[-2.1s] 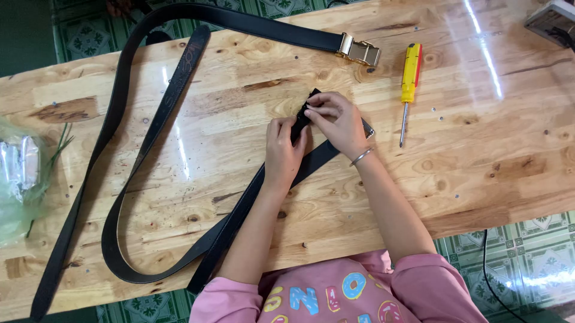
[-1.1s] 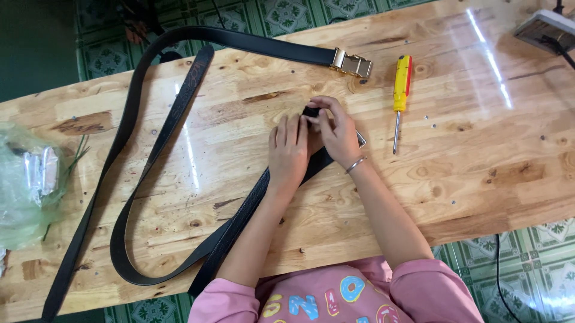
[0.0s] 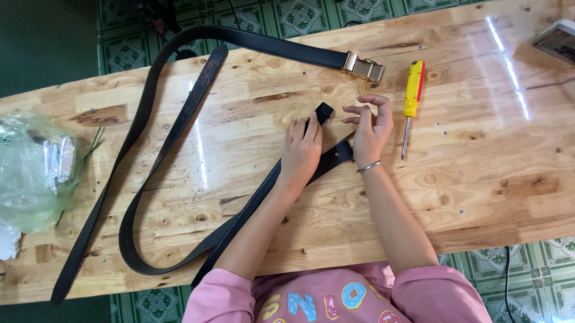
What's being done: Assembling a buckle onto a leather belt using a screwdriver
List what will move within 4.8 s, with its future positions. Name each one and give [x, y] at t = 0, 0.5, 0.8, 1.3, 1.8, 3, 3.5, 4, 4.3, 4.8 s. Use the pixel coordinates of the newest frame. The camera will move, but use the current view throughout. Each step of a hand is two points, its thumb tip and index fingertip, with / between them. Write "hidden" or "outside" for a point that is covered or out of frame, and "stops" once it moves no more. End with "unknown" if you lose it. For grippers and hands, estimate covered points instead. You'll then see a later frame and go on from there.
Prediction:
narrow black belt with black buckle: [258, 197] [251, 192] [247, 186] [252, 183] stops
yellow and red screwdriver: [411, 107] [411, 107] [411, 107] [411, 107] [411, 107] [411, 107] [411, 107] [410, 104] [390, 98] [390, 101]
left hand: [316, 131]/[317, 122] [301, 119]/[298, 108] [292, 112]/[286, 95] [364, 315]/[369, 294] [378, 316]/outside outside outside [245, 319]/outside outside [261, 322]/outside
right hand: [366, 108]/[364, 100] [359, 105]/[358, 95] [368, 101]/[374, 82] [367, 101]/[372, 85] [369, 100]/[374, 87] [367, 99]/[372, 86] [416, 92]/[440, 82] [407, 90]/[411, 89] [406, 86]/[389, 84] [396, 84]/[390, 80]

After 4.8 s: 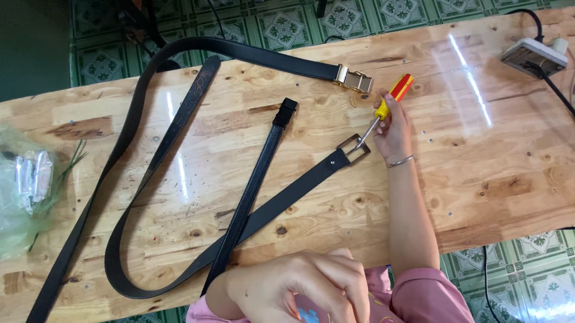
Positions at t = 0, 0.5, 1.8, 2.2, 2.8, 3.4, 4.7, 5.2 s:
left hand: outside outside outside outside outside outside outside [337, 319]/outside

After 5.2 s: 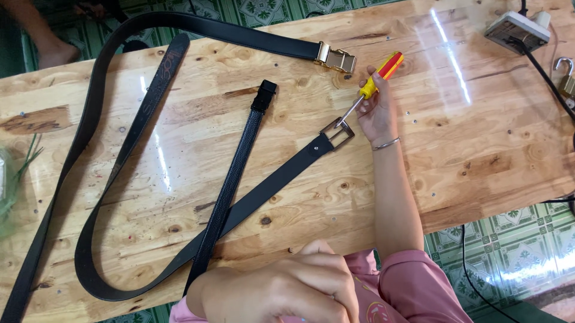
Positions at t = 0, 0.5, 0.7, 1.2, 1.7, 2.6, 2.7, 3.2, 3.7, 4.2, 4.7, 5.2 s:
yellow and red screwdriver: [367, 91] [368, 91] [368, 90] [367, 91] [368, 90] [356, 96] [353, 97] [356, 97] [335, 123] [338, 130] [344, 126] [345, 130]
left hand: outside outside outside outside outside [321, 158]/[305, 144] stops
right hand: [375, 74]/[369, 69] [375, 75]/[369, 69] [375, 74]/[369, 69] [375, 74]/[368, 69] [376, 74]/[369, 69] [348, 82]/[352, 77] [344, 83]/[349, 78] [349, 85]/[353, 77] [318, 126]/[315, 106] [334, 133]/[344, 110] [337, 130]/[345, 111] [335, 126]/[337, 118]

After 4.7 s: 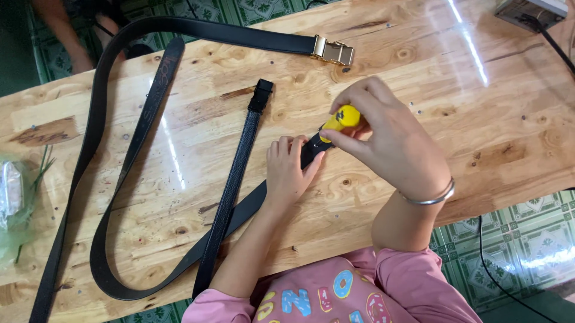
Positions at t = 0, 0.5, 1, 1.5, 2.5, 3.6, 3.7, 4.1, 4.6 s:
yellow and red screwdriver: [333, 128] [333, 134] [329, 144] [331, 130] [320, 128] [330, 131] [330, 133] [325, 127] [333, 131]
right hand: [326, 134]/[334, 113] [322, 130]/[325, 121] [324, 148]/[312, 134] [331, 139]/[324, 119] [319, 134]/[315, 99] [325, 134]/[317, 113] [317, 128]/[313, 106] [331, 130]/[311, 99] [321, 133]/[320, 104]

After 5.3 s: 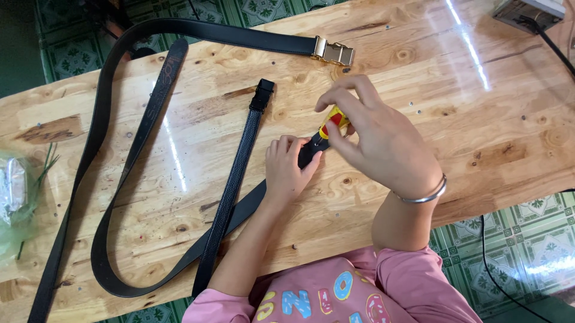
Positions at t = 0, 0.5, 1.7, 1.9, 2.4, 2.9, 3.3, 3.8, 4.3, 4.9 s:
yellow and red screwdriver: [332, 126] [331, 126] [319, 136] [321, 133] [327, 132] [330, 131] [329, 134] stops
left hand: [319, 154]/[308, 142] [358, 295]/[378, 292] [336, 318]/[348, 318] [344, 317]/[344, 313] [339, 308]/[367, 312] [334, 312]/[320, 321] [353, 317]/[350, 308] outside/[371, 312] [354, 308]/[373, 315] [333, 312]/[349, 307]
right hand: [327, 124]/[324, 109] [346, 125]/[327, 91] [328, 143]/[316, 112] [328, 139]/[318, 113] [335, 132]/[324, 111] [343, 138]/[334, 100] [337, 140]/[323, 110] [339, 138]/[330, 103] [339, 140]/[326, 111] [332, 142]/[320, 120]

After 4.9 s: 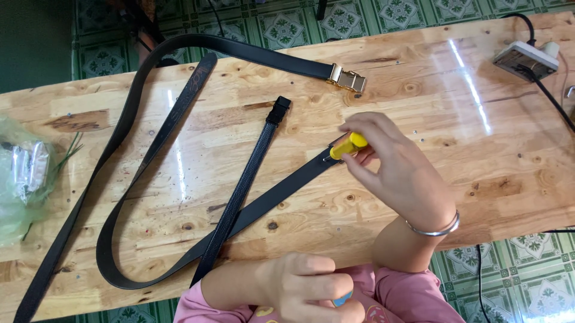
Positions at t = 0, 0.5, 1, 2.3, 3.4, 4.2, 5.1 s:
left hand: [339, 304]/[352, 306] [332, 302]/[349, 307] [349, 304]/[356, 304] [320, 167]/[312, 148] [328, 169]/[318, 155] [322, 161]/[329, 161] [334, 160]/[327, 155]
right hand: [346, 155]/[338, 135] [346, 159]/[339, 134] [352, 154]/[338, 125] [342, 148]/[336, 123] [333, 152]/[347, 133] [334, 156]/[334, 129] [325, 135]/[352, 132]

